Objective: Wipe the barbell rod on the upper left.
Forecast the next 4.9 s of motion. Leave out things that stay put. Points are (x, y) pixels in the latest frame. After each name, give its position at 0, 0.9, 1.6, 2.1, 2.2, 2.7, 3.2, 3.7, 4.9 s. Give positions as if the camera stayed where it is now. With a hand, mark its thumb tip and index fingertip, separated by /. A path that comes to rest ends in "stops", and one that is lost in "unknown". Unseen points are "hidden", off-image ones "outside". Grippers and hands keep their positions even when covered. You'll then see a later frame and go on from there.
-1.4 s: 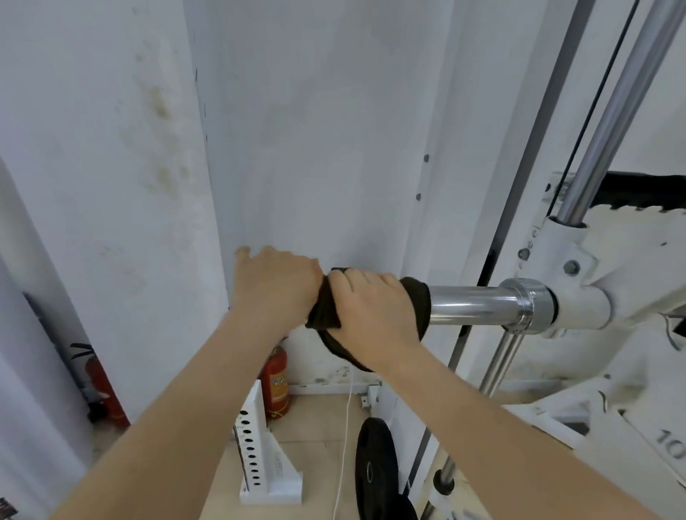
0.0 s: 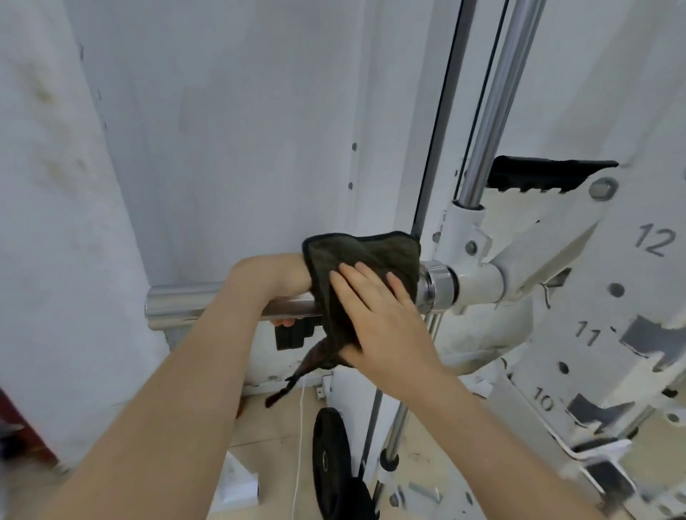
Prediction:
dark brown towel: (359, 284) (350, 291) (340, 302) (273, 298) (339, 293) (457, 262) (420, 305) (347, 302) (341, 300)
left hand: (319, 270)/(309, 302) (203, 270)/(203, 299) (171, 283)/(172, 300) (166, 273)/(175, 295) (158, 275)/(166, 306) (311, 271)/(295, 292) (312, 261)/(293, 289) (293, 268)/(284, 293) (173, 266)/(177, 296)
right hand: (337, 336)/(339, 274) (314, 310)/(329, 285) (313, 320)/(336, 290) (244, 262)/(277, 293) (316, 265)/(348, 291) (506, 224)/(491, 214) (411, 249)/(416, 269) (309, 249)/(320, 267) (308, 257)/(320, 290)

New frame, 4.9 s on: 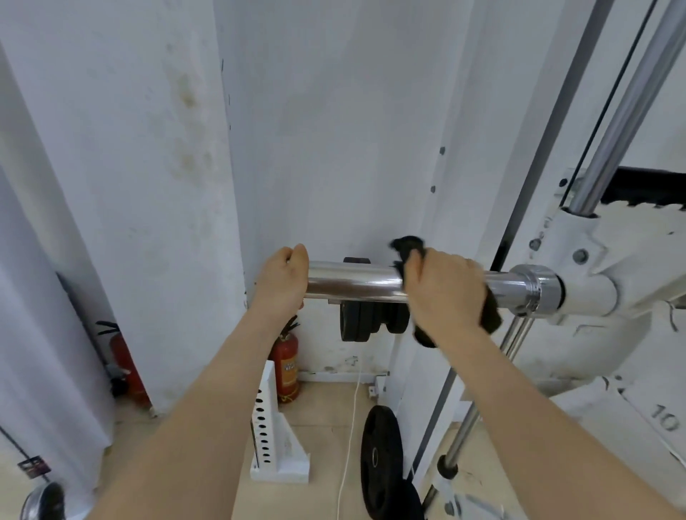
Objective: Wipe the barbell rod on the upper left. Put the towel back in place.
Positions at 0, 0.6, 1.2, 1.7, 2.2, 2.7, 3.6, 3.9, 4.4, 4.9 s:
dark brown towel: (442, 292) (397, 292) (347, 289) (422, 280) (492, 283) (281, 278) (182, 379) (191, 391) (231, 361) (242, 362)
left hand: (299, 246)/(301, 271) (293, 259)/(301, 258) (295, 245)/(298, 285) (319, 281)/(324, 260) (316, 249)/(325, 259) (260, 242)/(267, 251) (170, 345)/(180, 342) (159, 355)/(173, 353) (202, 348)/(207, 351) (216, 377)/(225, 370)
right hand: (415, 249)/(420, 281) (367, 248)/(376, 278) (321, 253)/(341, 273) (430, 255)/(426, 279) (509, 267)/(517, 259) (296, 244)/(272, 269) (195, 374)/(192, 356) (223, 369)/(225, 362) (261, 347)/(260, 350) (272, 374)/(274, 370)

